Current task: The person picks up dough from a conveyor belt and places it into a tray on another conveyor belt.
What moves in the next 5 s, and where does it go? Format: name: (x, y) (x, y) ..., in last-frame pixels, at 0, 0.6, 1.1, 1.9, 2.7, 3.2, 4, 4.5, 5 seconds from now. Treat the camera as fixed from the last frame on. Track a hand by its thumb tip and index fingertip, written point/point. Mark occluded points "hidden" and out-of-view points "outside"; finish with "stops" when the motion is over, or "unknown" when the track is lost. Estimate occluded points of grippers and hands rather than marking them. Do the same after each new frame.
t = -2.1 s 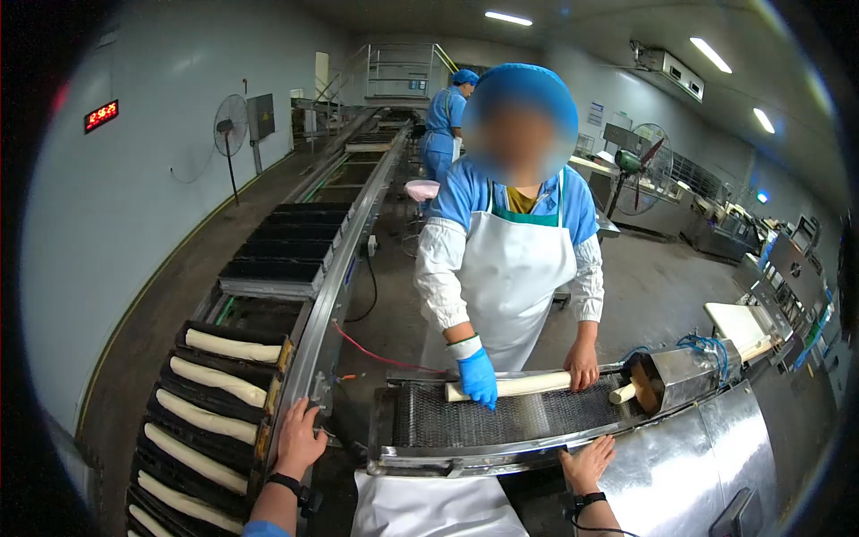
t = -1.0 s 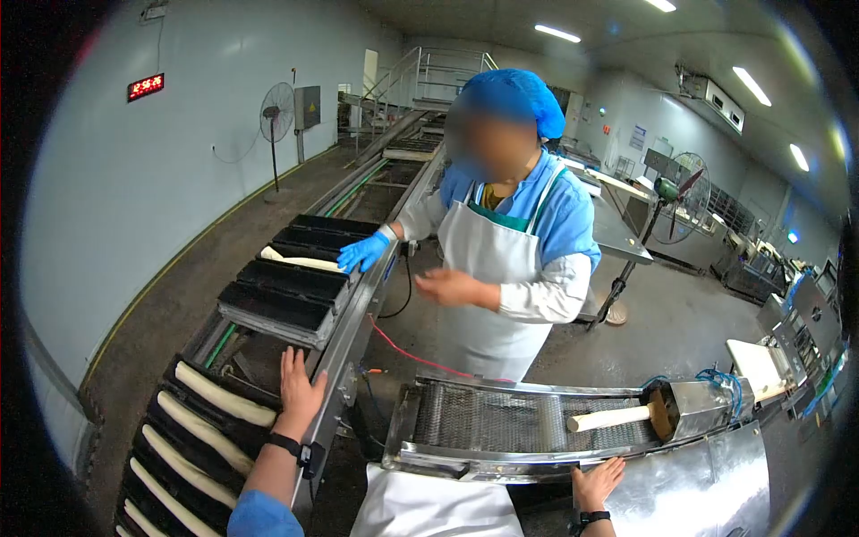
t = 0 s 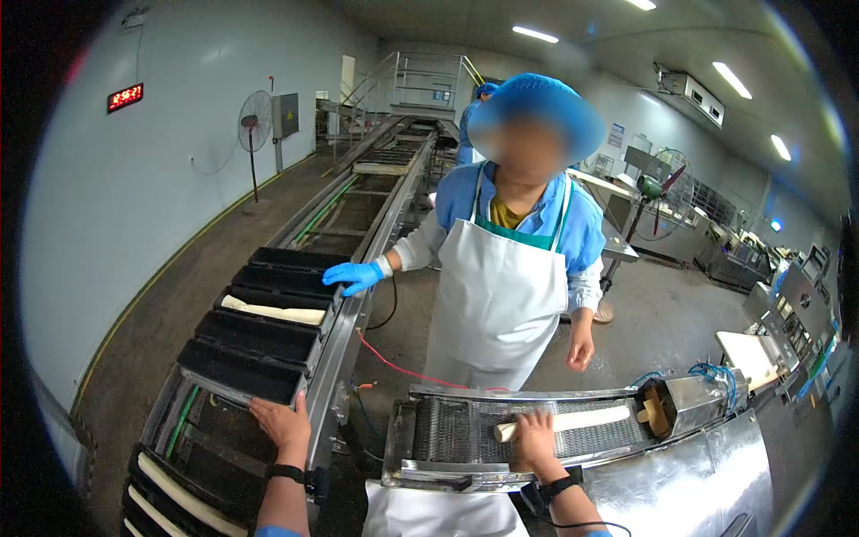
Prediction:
long dough roll: (564, 422) (520, 443) (290, 333) (242, 383) stops
long dough roll: hidden hidden hidden hidden (635, 418) (628, 418) (576, 370) (259, 351) (259, 351)
black five-slot baking tray: (266, 322) (240, 334) (265, 332) (308, 328) (337, 319) (321, 321) (288, 332) (265, 340) (298, 329)
right hand: (518, 438)/(521, 416) (484, 445)/(491, 430) (388, 316)/(384, 283) (609, 450)/(623, 440) (633, 433)/(646, 417) (614, 424)/(613, 417) (593, 345)/(589, 342) (522, 406)/(525, 354) (616, 489)/(636, 480)

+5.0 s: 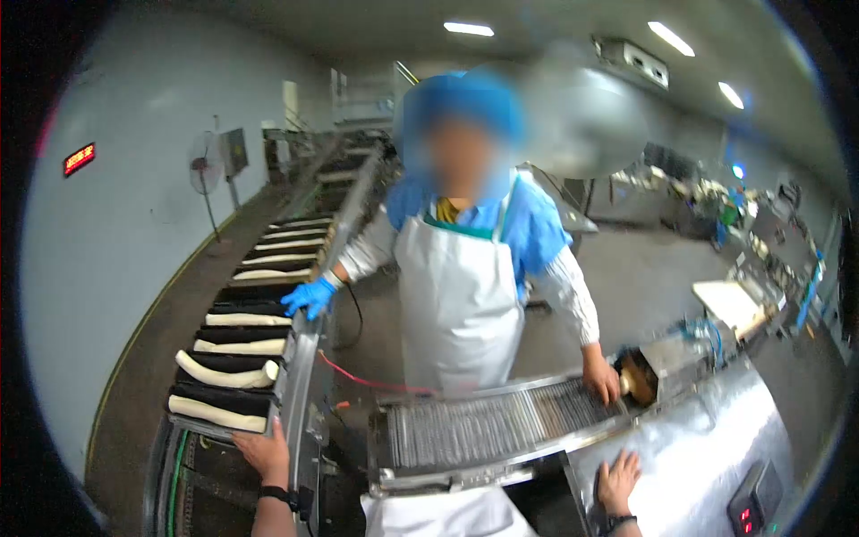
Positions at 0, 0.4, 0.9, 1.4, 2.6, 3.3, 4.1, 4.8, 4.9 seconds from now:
long dough roll: (225, 377) (225, 377) (212, 428) (202, 459) outside hidden hidden hidden hidden
long dough roll: hidden hidden hidden hidden (603, 384) (603, 384) (569, 390) (601, 460) (624, 473)
black five-slot baking tray: (239, 353) (251, 366) (203, 502) (203, 502) (203, 502) (203, 502) hidden hidden hidden
left hand: (276, 422)/(233, 429) (255, 426)/(229, 442) (255, 440)/(242, 424) (231, 450)/(204, 448) (296, 475)/(293, 454) (319, 453)/(312, 434) (311, 450)/(305, 432) (319, 457)/(311, 437) (327, 459)/(318, 438)
right hand: (604, 466)/(626, 453) (604, 456)/(626, 444) (603, 457)/(625, 443) (604, 459)/(623, 444) (605, 459)/(621, 443) (598, 436)/(620, 425) (538, 408)/(540, 394) (609, 490)/(616, 482) (650, 516)/(654, 512)

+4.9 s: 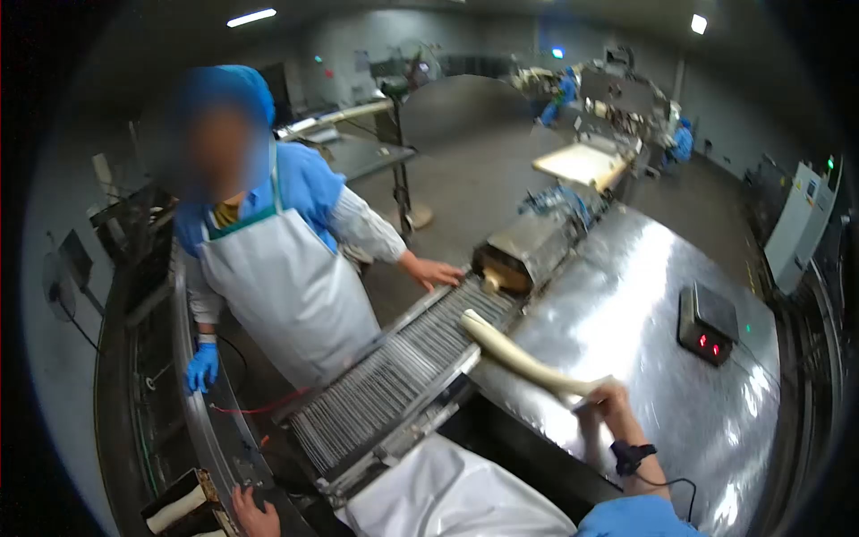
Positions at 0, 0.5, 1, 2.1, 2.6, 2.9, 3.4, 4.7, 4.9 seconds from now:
long dough roll: (533, 369) (660, 388) (580, 324) (560, 368) (555, 364) (551, 370) (541, 376) (237, 390) (163, 475)
black five-slot baking tray: (125, 257) (125, 257) (125, 257) (125, 257) (125, 257) (125, 257) (125, 257) (159, 470) (162, 480)
left hand: (267, 502)/(248, 488) (281, 511)/(260, 498) (291, 528)/(268, 514) (221, 499)/(210, 505) unknown
right hand: (594, 391)/(597, 385) (658, 377)/(678, 372) (568, 353)/(566, 323) (571, 364)/(566, 371) (567, 369)/(565, 374) (568, 368)/(566, 374) (560, 374)/(555, 382) (241, 430)/(221, 417) (200, 461)/(171, 410)

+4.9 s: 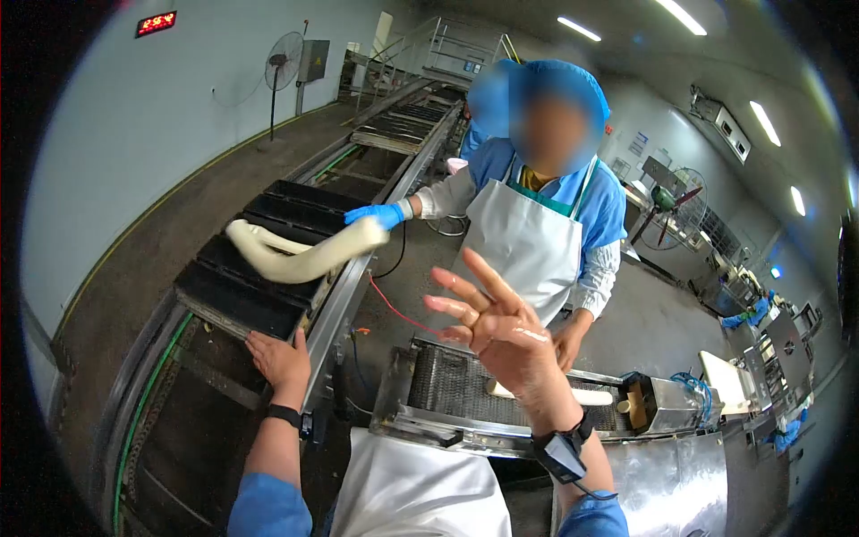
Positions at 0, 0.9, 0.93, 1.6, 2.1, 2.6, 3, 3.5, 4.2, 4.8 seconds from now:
long dough roll: (306, 263) (276, 276) stops
long dough roll: (624, 405) (608, 403) (607, 403) (594, 411) (553, 340) (250, 310) stops
black five-slot baking tray: (271, 259) (307, 256) (307, 256) (287, 261) (269, 261) (278, 260) (329, 253) (355, 247) (354, 241) (341, 245)
left hand: (298, 331)/(250, 332) (316, 335)/(264, 328) stops
right hand: (482, 321)/(465, 258) (584, 419)/(599, 401) (585, 419)/(599, 400) (573, 421)/(579, 411) (580, 319)/(574, 307) (513, 341)/(512, 310) (581, 412)/(597, 408) (563, 432)/(589, 426) (543, 435)/(547, 430) (555, 434)/(567, 422)

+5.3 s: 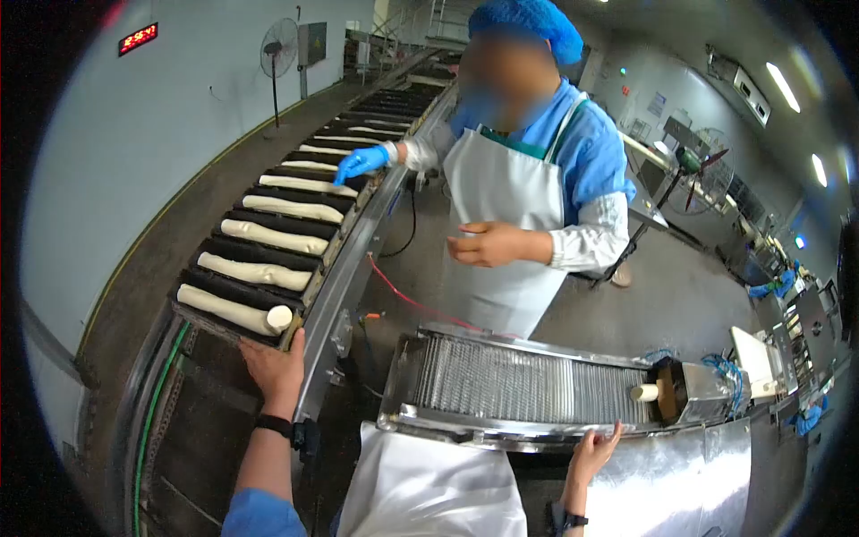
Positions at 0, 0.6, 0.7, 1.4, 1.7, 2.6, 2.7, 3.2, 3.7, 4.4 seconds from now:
long dough roll: (232, 311) (232, 311) (232, 311) (201, 360) (184, 390) hidden hidden hidden hidden hidden
long dough roll: (644, 393) (644, 393) (644, 393) (644, 393) (644, 393) (592, 426) (598, 473) outside (635, 474) hidden
black five-slot baking tray: (270, 246) (237, 254) (228, 260) (159, 455) stops
left hand: (298, 334)/(239, 337) (297, 335)/(238, 340) (294, 339)/(237, 341) (250, 339)/(220, 347) (215, 379)/(199, 367) (312, 402)/(324, 388) (320, 393)/(330, 377) (327, 375)/(331, 356) (327, 374)/(328, 354) unknown
right hand: (587, 432)/(610, 423) (561, 460)/(568, 449) (564, 469)/(571, 457) (568, 482)/(571, 472) (562, 433)/(567, 421) (550, 432)/(555, 415) (616, 486)/(622, 475) (647, 519)/(657, 523) (614, 478)/(645, 456) unknown

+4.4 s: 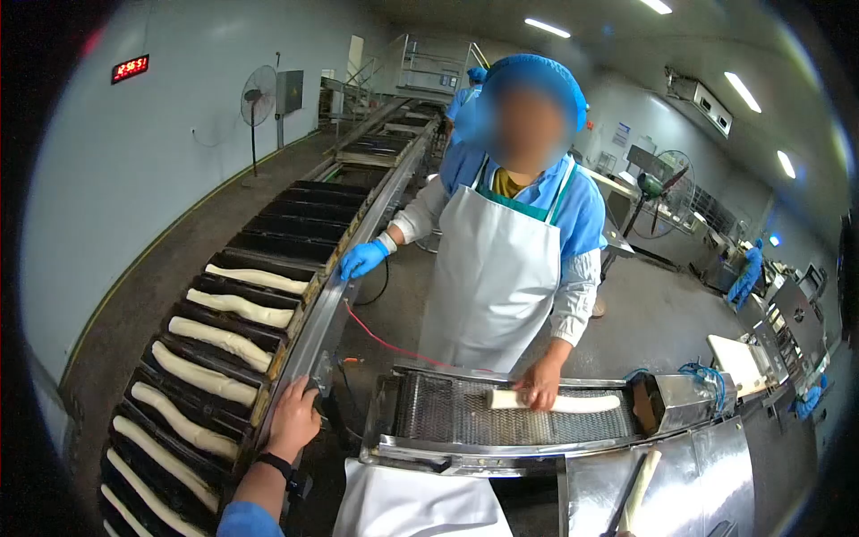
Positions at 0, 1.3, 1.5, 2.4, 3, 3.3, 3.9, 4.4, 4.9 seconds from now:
long dough roll: hidden (466, 459) (330, 362) (228, 330) stops
long dough roll: hidden hidden hidden hidden (618, 414) (607, 413) (593, 413) (585, 424) (242, 334)
black five-slot baking tray: (295, 226) (295, 226) (295, 226) (225, 329) (235, 322) (241, 314) (246, 300) (236, 304) (229, 307)

